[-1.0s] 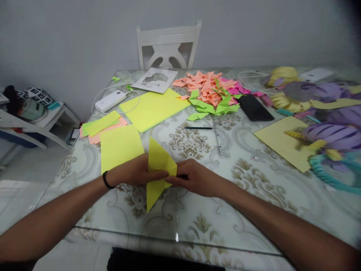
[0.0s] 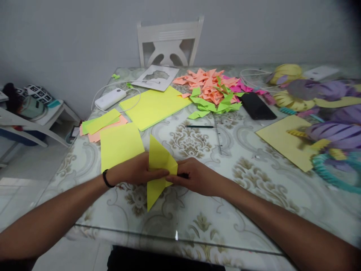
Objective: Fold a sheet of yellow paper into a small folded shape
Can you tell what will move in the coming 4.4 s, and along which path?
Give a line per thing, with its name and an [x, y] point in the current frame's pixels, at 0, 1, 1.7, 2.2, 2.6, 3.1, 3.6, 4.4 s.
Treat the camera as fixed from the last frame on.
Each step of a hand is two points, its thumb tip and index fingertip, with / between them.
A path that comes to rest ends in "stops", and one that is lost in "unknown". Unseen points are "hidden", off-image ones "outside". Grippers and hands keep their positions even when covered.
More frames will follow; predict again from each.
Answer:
left hand: [169, 173]/[170, 172] [169, 172]/[171, 171] [168, 173]/[171, 173] [168, 173]/[169, 173] [166, 174]/[168, 172] [164, 176]/[168, 172] [167, 173]/[170, 170] [168, 168]/[169, 165]
right hand: [165, 178]/[170, 186] [165, 179]/[175, 186] [165, 178]/[178, 186] [167, 178]/[182, 185] [167, 176]/[182, 185] [169, 171]/[180, 183] [168, 177]/[175, 184] [168, 175]/[178, 183]

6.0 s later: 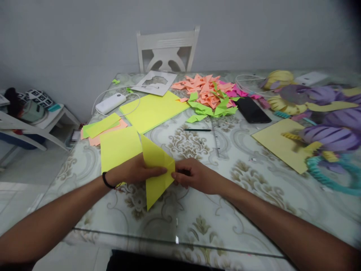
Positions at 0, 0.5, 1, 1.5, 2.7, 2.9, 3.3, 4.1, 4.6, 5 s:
folded yellow paper: [157, 169] [170, 162] [181, 170] [179, 167] [183, 165] [178, 152] [168, 138] [169, 153] [172, 147] [171, 155]
left hand: [166, 170]/[168, 167] [158, 153]/[158, 133] [160, 169]/[167, 170] [163, 171]/[170, 169] [165, 168]/[176, 168] [162, 156]/[169, 160] [155, 144]/[161, 151] [164, 164]/[168, 160] [162, 156]/[167, 153] [163, 162]/[165, 157]
right hand: [169, 178]/[175, 183] [178, 159]/[179, 165] [177, 152]/[179, 156] [178, 163]/[170, 150] [179, 147]/[175, 160] [183, 141]/[171, 139] [181, 151]/[177, 131] [177, 157]/[172, 157] [181, 149]/[176, 150] [178, 151]/[175, 153]

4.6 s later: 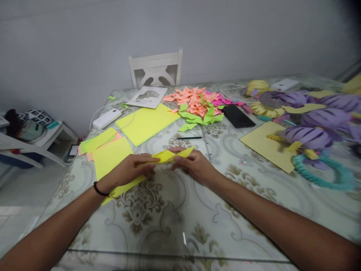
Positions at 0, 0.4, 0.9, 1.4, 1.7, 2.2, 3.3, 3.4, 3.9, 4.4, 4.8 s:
folded yellow paper: [165, 157] [165, 165] [165, 167] [167, 177] [165, 174] [165, 177] [161, 177] [161, 180] [160, 184] [160, 186] [159, 187]
left hand: [156, 166]/[162, 163] [158, 172]/[160, 166] [160, 173]/[157, 176] [165, 181]/[160, 179] [163, 176]/[155, 182] [158, 167]/[157, 184] [161, 174]/[164, 181] [162, 177]/[167, 181] [163, 179]/[169, 181] [163, 180]/[167, 183] [163, 182]/[168, 184]
right hand: [172, 158]/[169, 159] [170, 160]/[169, 162] [169, 162]/[169, 159] [163, 173]/[168, 178] [163, 171]/[165, 174] [163, 172]/[166, 178] [162, 176]/[164, 179] [161, 179]/[165, 181] [160, 184]/[168, 186] [160, 186]/[165, 188] [161, 185]/[166, 190]

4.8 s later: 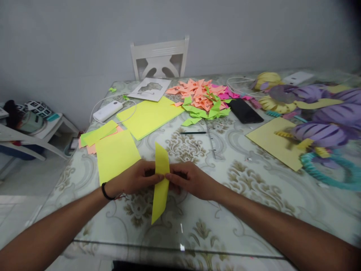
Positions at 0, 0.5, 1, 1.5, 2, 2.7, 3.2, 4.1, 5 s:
folded yellow paper: [161, 181] [160, 185] [159, 190] [156, 187] [157, 185] [159, 185] [161, 184] [164, 182] [163, 180]
left hand: [165, 177]/[171, 178] [166, 180]/[169, 184] [166, 186]/[167, 189] [164, 185]/[162, 190] [164, 182]/[165, 188] [164, 182]/[167, 186] [165, 178]/[168, 182] [165, 179]/[167, 182] [164, 176]/[167, 179]
right hand: [163, 180]/[168, 185] [163, 181]/[166, 183] [163, 181]/[170, 188] [167, 166]/[172, 188] [164, 169]/[173, 188] [163, 172]/[172, 189] [164, 178]/[172, 191] [163, 185]/[169, 191] [162, 182]/[176, 194]

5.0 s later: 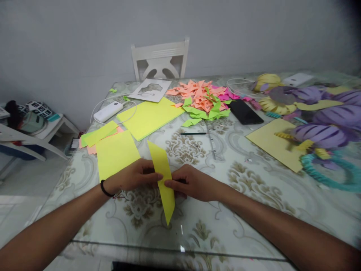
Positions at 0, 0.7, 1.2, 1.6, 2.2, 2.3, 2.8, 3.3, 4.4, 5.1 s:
folded yellow paper: [163, 181] [163, 176] [163, 174] [161, 172] stops
left hand: [164, 177]/[167, 180] [163, 172]/[166, 176] [164, 174]/[162, 184] [164, 172]/[159, 184] [162, 167]/[169, 174] [162, 167]/[168, 175] [162, 166]/[156, 183] [163, 168]/[158, 184] stops

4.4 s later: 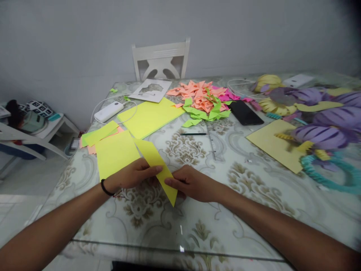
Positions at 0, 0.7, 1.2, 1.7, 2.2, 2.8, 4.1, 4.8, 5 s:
folded yellow paper: [160, 169] [160, 169] [159, 170] [160, 170] [160, 169] [159, 170] [160, 178] [162, 185] [162, 180]
right hand: [163, 180]/[179, 194] [163, 181]/[180, 195] [163, 180]/[179, 195] [163, 181]/[179, 195] [163, 180]/[179, 195] [164, 179]/[179, 196] [164, 190]/[173, 197] [164, 184]/[172, 195] [164, 181]/[173, 194]

